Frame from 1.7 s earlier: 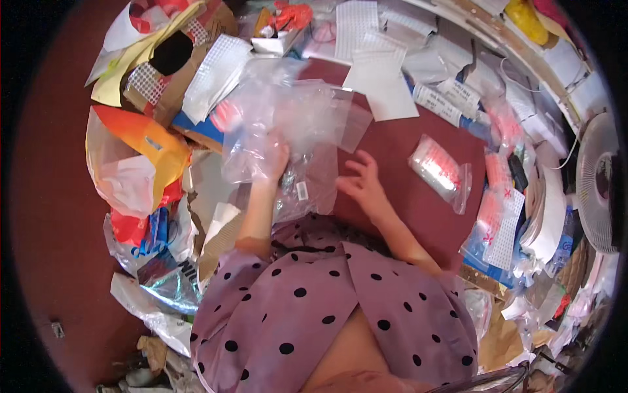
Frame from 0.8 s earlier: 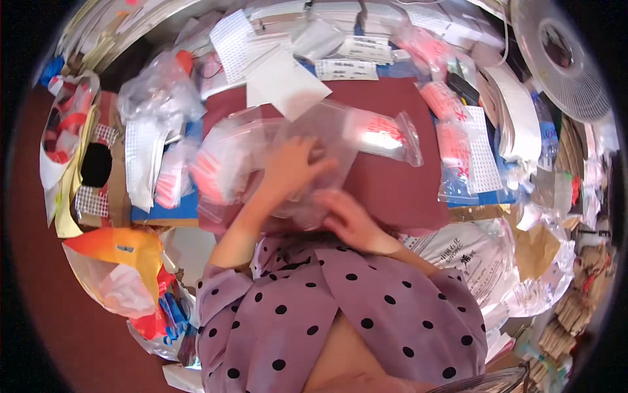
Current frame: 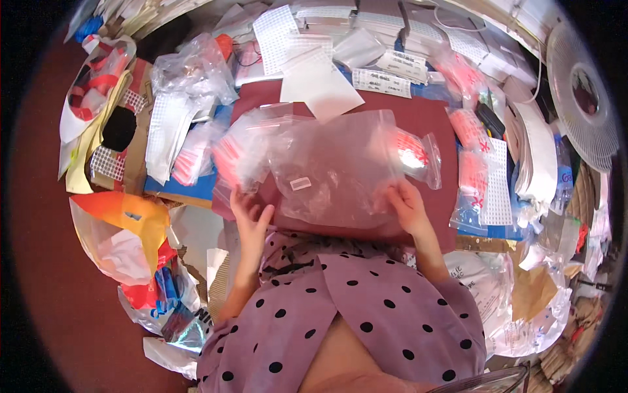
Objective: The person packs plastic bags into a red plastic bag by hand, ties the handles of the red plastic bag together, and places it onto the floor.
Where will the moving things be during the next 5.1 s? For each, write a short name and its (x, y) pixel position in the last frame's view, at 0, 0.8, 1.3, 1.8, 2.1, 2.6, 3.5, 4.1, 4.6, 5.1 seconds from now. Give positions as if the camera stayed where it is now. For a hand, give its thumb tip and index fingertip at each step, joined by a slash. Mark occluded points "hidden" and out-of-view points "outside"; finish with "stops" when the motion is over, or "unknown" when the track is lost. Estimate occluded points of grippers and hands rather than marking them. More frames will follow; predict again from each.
large crumpled clear plastic bag: (192, 71) (192, 71) (219, 55) (294, 100) (278, 118) (306, 190) (425, 214) (424, 210) stops
clear zip bag with barcode sticker: (336, 167) (148, 122) stops
left hand: (272, 205)/(242, 183) (189, 110)/(151, 113) (206, 68)/(209, 65) (207, 89)/(216, 88) (182, 128)/(198, 117) (241, 201)/(257, 200) (417, 234)/(428, 214) (403, 241)/(405, 237) (400, 246)/(405, 243) (398, 242)/(401, 238)
right hand: (385, 190)/(379, 192) (395, 162)/(410, 140) (397, 180)/(410, 154) (381, 95)/(383, 80) (415, 106)/(410, 96) (341, 186)/(347, 169) (503, 222)/(527, 234) (512, 204)/(530, 209) (518, 211)/(516, 217) (509, 212)/(523, 215)

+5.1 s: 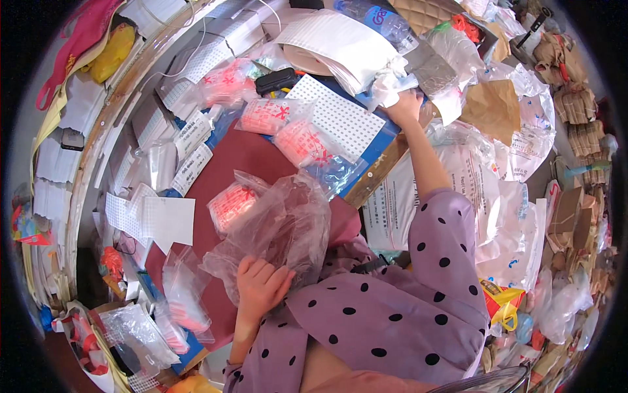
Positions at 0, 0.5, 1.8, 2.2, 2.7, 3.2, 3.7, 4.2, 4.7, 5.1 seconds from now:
large crumpled clear plastic bag: (278, 231) (275, 238) (247, 283) (237, 270) (258, 249) (259, 243) stops
left hand: (290, 273)/(284, 271) (290, 278)/(285, 279) (286, 312)/(302, 306) (272, 311)/(270, 302) (249, 293)/(246, 288) (250, 282)/(247, 283) (248, 285)/(244, 281) (244, 285)/(241, 284) (251, 274)/(247, 272) (246, 280)/(244, 279)
right hand: (378, 104)/(394, 87) (392, 100)/(398, 96) (293, 293)/(277, 281) (276, 299)/(250, 295) (397, 116)/(408, 105) (385, 108)/(393, 94) (384, 113)/(384, 92) (397, 100)/(400, 95) (380, 95)/(385, 83) (385, 96)/(392, 82)

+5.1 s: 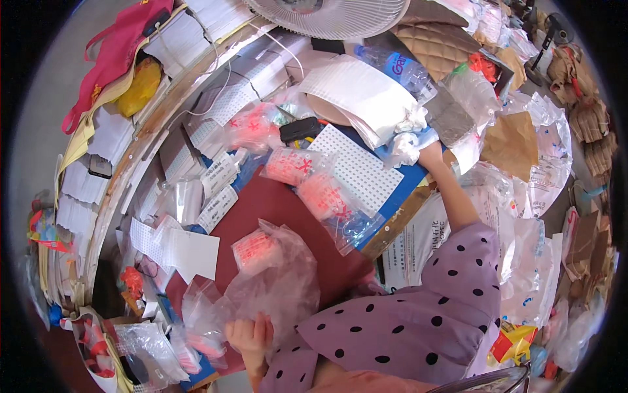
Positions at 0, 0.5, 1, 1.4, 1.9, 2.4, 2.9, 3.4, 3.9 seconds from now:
large crumpled clear plastic bag: (275, 285) (277, 285) (276, 289) (276, 292) (268, 297) (246, 328) (265, 312) (286, 298) (287, 293)
small clear bag with pinkish tint: hidden (426, 154) (415, 156) (422, 165) (346, 210) hidden hidden hidden hidden
left hand: (263, 318)/(261, 318) (264, 317)/(262, 315) (266, 323)/(263, 323) (267, 324)/(265, 323) (274, 324)/(270, 324) (288, 345)/(287, 340) (282, 355)/(277, 345) (263, 332)/(256, 327) (264, 328)/(257, 321)
right hand: (404, 142)/(410, 127) (422, 161)/(435, 145) (408, 157)/(419, 139) (426, 175)/(428, 164) (382, 244)/(376, 216) (293, 338)/(288, 333) (300, 343)/(281, 336) (421, 163)/(432, 150) (416, 146)/(422, 143)

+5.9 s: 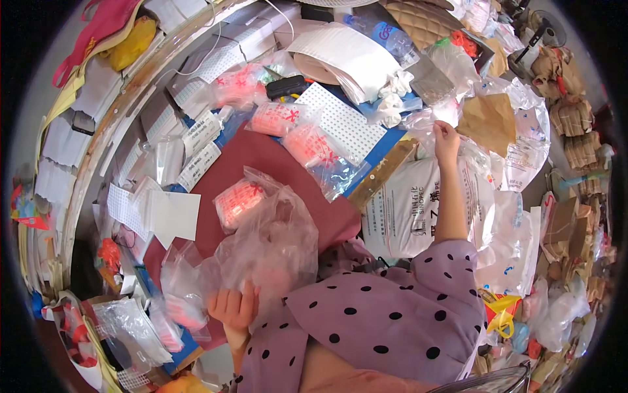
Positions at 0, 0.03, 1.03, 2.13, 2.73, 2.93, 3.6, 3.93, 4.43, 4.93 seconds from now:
large crumpled clear plastic bag: (270, 248) (269, 248) (238, 289) (256, 372) outside outside outside outside stops
pink package with blue label: hidden hidden hidden hidden hidden outside outside outside (207, 380) (211, 370)
left hand: (253, 286)/(249, 282) (254, 286)/(249, 283) (274, 312)/(273, 304) (285, 392)/(279, 389) outside outside outside outside (227, 367)/(227, 364) (221, 360)/(213, 359)
right hand: (435, 125)/(436, 122) (437, 127)/(438, 125) (280, 291)/(282, 285) (269, 353)/(252, 357) (199, 335)/(190, 333) (217, 324)/(213, 324) (226, 330)/(224, 332) (227, 328)/(225, 330) (230, 327)/(228, 330) (236, 322)/(232, 326)

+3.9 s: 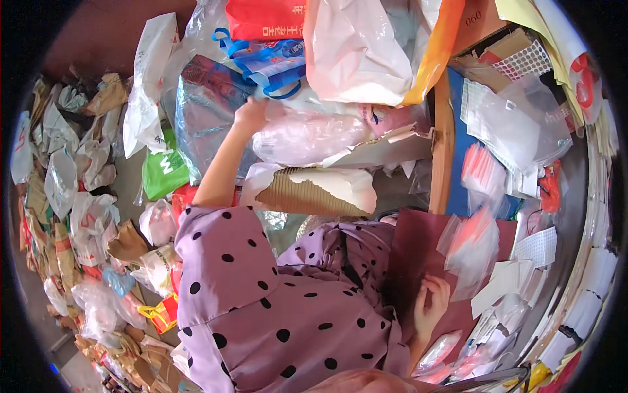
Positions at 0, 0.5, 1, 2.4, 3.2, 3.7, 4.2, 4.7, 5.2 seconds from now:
clear zip bag with white label: hidden hidden hidden hidden hidden hidden (257, 23) (491, 249) (458, 278)
pink package with blue label: (394, 119) (405, 121) (398, 122) (353, 110) stops
blue bag with handles: (267, 64) (267, 64) (267, 64) (276, 58) (272, 48) (287, 41) (280, 36) (272, 30) (272, 30)
left hand: (266, 122)/(265, 103) (375, 128)/(374, 122) (382, 121)/(392, 111) (282, 78)/(271, 56) (296, 75)/(307, 69) (289, 50)/(287, 48) outside (522, 196)/(508, 193) (453, 226)/(450, 216)
right hand: (424, 287)/(426, 283) (421, 287)/(423, 284) (417, 295)/(420, 292) (415, 278)/(417, 276) (409, 273)/(410, 270) (406, 280)/(406, 275) (407, 276)/(410, 271) (536, 333)/(559, 296) (487, 324)/(491, 321)

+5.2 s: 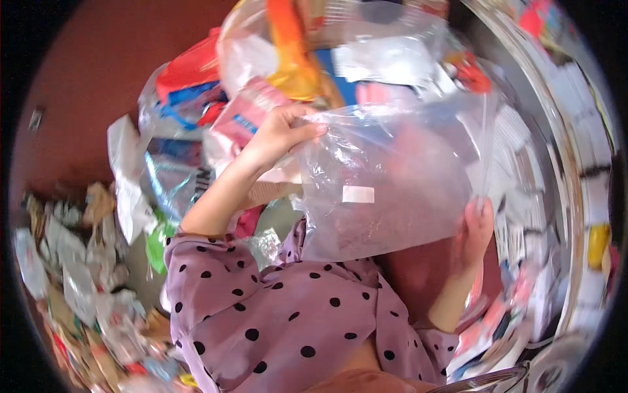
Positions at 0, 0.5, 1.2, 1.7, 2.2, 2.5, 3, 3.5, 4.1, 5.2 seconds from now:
clear zip bag with white label: (392, 177) (335, 153) (401, 46) (382, 45) stops
pink package with blue label: (250, 116) (250, 116) (250, 116) (253, 114) (272, 134) (260, 133) (255, 128) (255, 128) (255, 128) hidden
clear bag with red print: hidden hidden hidden hidden (240, 133) (244, 135) (228, 142) (217, 99) (324, 103) (272, 136)
left hand: (320, 128)/(319, 126) (266, 159)/(252, 125) (206, 138)/(206, 129) (248, 146)/(225, 126) (217, 129)/(221, 128) (233, 117)/(221, 110) (209, 115)/(200, 108) (172, 113)/(160, 113) (292, 126)/(304, 98) (233, 100)/(258, 87)
right hand: (468, 203)/(472, 199) (395, 195)/(390, 176) (444, 68)/(442, 66) (310, 103)/(299, 88) (295, 134)/(281, 126) (288, 144)/(270, 126) (347, 166)/(340, 150) (288, 133)/(297, 98) (349, 118)/(354, 111) (317, 140)/(299, 129)

